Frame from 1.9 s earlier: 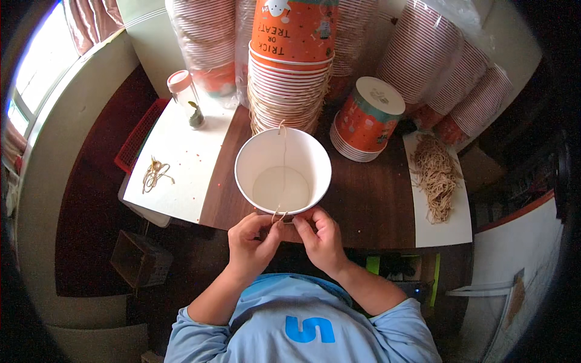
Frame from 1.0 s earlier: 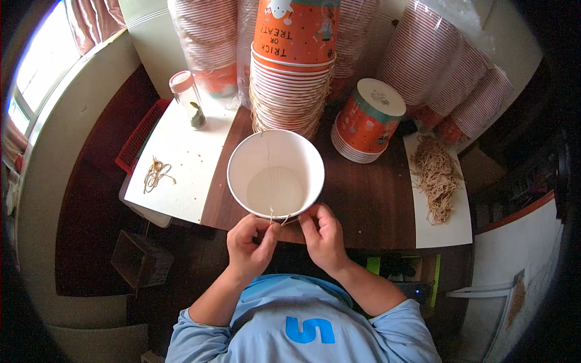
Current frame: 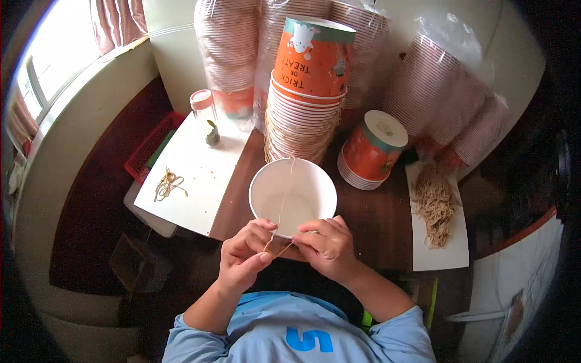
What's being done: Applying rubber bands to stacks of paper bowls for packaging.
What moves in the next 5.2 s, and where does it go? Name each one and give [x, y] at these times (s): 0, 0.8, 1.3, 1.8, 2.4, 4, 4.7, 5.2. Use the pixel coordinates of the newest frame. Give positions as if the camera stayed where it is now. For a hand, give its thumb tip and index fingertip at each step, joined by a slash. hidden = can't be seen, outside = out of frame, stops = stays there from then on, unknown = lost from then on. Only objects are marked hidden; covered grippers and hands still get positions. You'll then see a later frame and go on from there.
orange Halloween paper bucket: [292, 198] [310, 207] [306, 134] [324, 10] [312, 61] [314, 68] stops
orange Halloween paper bucket: [376, 145] [376, 145] [376, 145] [376, 145] [374, 147] [365, 200] [333, 239] [332, 218]
piece of tan twine: [275, 238] [271, 253] hidden hidden hidden hidden hidden hidden
left hand: [271, 256]/[267, 258] [257, 238]/[264, 244] [270, 202]/[246, 129] [305, 37]/[277, 6] [289, 112]/[266, 84] [322, 196]/[324, 170] [324, 196]/[326, 188] [299, 192]/[303, 185]
right hand: [298, 244]/[299, 239] [331, 175]/[333, 170] [370, 182]/[375, 132] [339, 36]/[356, 18] [361, 111]/[368, 98] [379, 216]/[381, 197] [359, 213]/[353, 207] [372, 208]/[368, 206]

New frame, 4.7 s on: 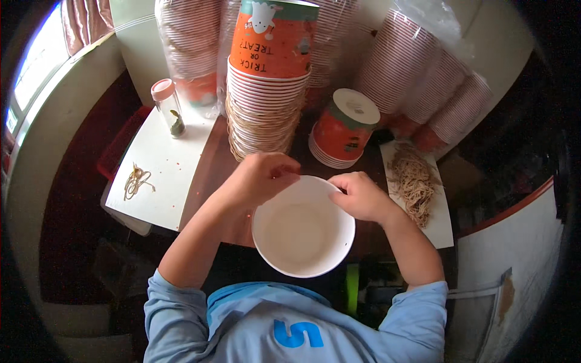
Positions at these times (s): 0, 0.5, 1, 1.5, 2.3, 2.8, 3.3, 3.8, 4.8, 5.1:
orange Halloween paper bucket: [303, 226] [303, 204] [296, 200] [295, 203] [291, 203] [292, 203] [290, 204] [285, 206] [288, 203] [288, 202]
piece of tan twine: hidden hidden hidden hidden hidden hidden hidden hidden [472, 155] [440, 149]
left hand: [291, 181]/[294, 172] [266, 178]/[269, 171] [241, 179]/[245, 174] [241, 212]/[242, 202] [244, 217]/[244, 207] [243, 217]/[244, 209] [243, 218]/[243, 212] [242, 218]/[242, 213] [245, 218]/[244, 214] [235, 211]/[237, 210]
right hand: [331, 198]/[324, 191] [345, 191]/[341, 190] [377, 285]/[381, 286] [359, 282]/[371, 277] [357, 280]/[365, 277] [390, 273]/[392, 273] [420, 202]/[421, 202] [403, 196]/[403, 193] [517, 94]/[514, 95] [439, 101]/[433, 97]

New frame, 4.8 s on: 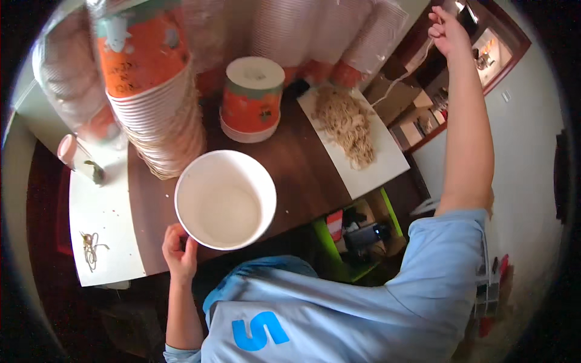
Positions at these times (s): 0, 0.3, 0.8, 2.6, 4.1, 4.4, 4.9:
orange Halloween paper bucket: [225, 200] [224, 200] [222, 199] [228, 204] [232, 195] [245, 192] [255, 173]
piece of tan twine: [401, 78] [361, 92] [267, 193] [189, 172] [215, 186] [222, 230] [221, 225]
left hand: [194, 234]/[191, 230] [181, 233]/[183, 230] [247, 214]/[252, 195] [172, 174]/[183, 172] [175, 205]/[180, 208] [200, 234]/[204, 236] [218, 244]/[218, 239]
right hand: [441, 10]/[437, 11] [344, 39]/[335, 36] [290, 186]/[283, 182] [203, 172]/[209, 173] [257, 190]/[255, 182] [247, 273]/[239, 271] [233, 244]/[235, 240]

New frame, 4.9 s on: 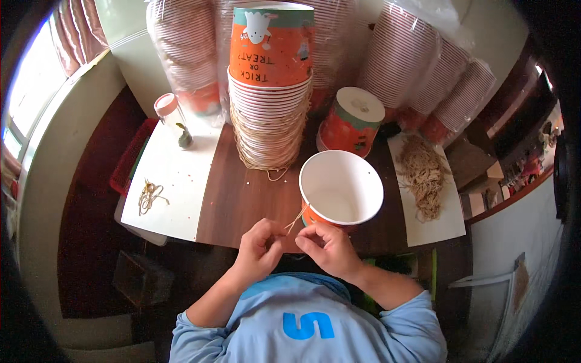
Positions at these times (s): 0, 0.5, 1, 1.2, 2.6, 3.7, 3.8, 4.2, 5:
orange Halloween paper bucket: [340, 191] [340, 189] [335, 185] [329, 180] [290, 172] [289, 176] [287, 176] [282, 178] [280, 179]
piece of tan twine: [293, 224] [305, 224] [305, 218] [304, 216] [294, 215] [291, 219] [291, 219] [291, 222] [297, 244]
left hand: [283, 239]/[285, 234] [294, 240]/[301, 220] [298, 232]/[298, 223] [297, 229]/[298, 222] [288, 229]/[286, 223] [279, 225]/[278, 225] [279, 225]/[278, 224] [278, 226]/[281, 227] [291, 268]/[293, 268]
right hand: [297, 244]/[299, 242] [302, 242]/[301, 238] [308, 239]/[310, 234] [305, 233]/[308, 227] [299, 221]/[292, 222] [300, 218]/[298, 216] [301, 217]/[301, 214] [307, 213]/[312, 213] [306, 226]/[302, 219]

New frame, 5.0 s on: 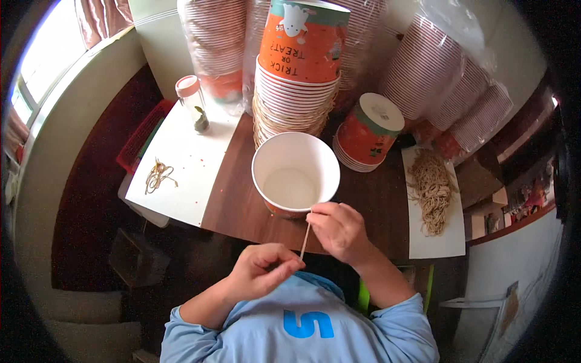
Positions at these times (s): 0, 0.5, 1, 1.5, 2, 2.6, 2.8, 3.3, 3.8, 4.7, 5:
orange Halloween paper bucket: [295, 174] [314, 185] [350, 187] [350, 187] [350, 187] [350, 187] [348, 191] [353, 216] [351, 216] [354, 216] [346, 201]
piece of tan twine: [305, 241] [315, 243] [318, 232] [328, 198] [329, 226] [334, 198] [355, 213] [317, 204] [312, 204] [309, 236] [310, 241]
left hand: [296, 265]/[298, 265] [270, 278]/[279, 270] [276, 208]/[269, 215] [307, 189]/[318, 207] [316, 221]/[316, 230] [326, 191]/[321, 186] [328, 156]/[323, 145] [298, 208]/[304, 203] [297, 206]/[300, 202] [292, 237]/[293, 232] [292, 250]/[294, 247]
right hand: [315, 225]/[313, 217] [350, 216]/[350, 211] [339, 232]/[339, 171] [341, 185]/[337, 187] [340, 220]/[335, 178] [340, 199]/[342, 195] [351, 178]/[352, 177] [325, 203]/[326, 203] [321, 203]/[322, 205] [314, 258]/[321, 230] [334, 252]/[331, 234]

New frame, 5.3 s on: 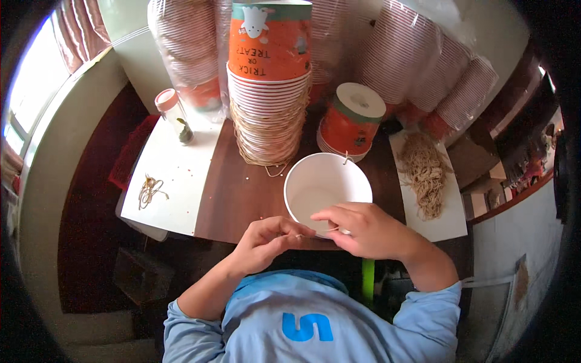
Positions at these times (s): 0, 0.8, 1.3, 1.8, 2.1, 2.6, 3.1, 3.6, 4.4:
orange Halloween paper bucket: [328, 194] [320, 200] [329, 198] [316, 189] [293, 182] [276, 183] stops
piece of tan twine: [320, 232] [300, 228] [298, 231] [293, 228] [289, 223] [278, 224] [278, 224] stops
left hand: [296, 240]/[300, 242] [292, 231]/[295, 230] [295, 239]/[293, 235] [289, 236]/[285, 232] [288, 233]/[284, 229] [282, 234]/[278, 230] [278, 236]/[274, 232] [278, 238]/[277, 231] [278, 235]/[279, 233]
right hand: [331, 238]/[324, 223] [327, 207]/[325, 201] [313, 236]/[318, 231] [311, 245]/[313, 244] [299, 232]/[300, 224] [292, 225]/[283, 226] [292, 225]/[287, 229] [290, 228]/[284, 232] [289, 227]/[283, 224]

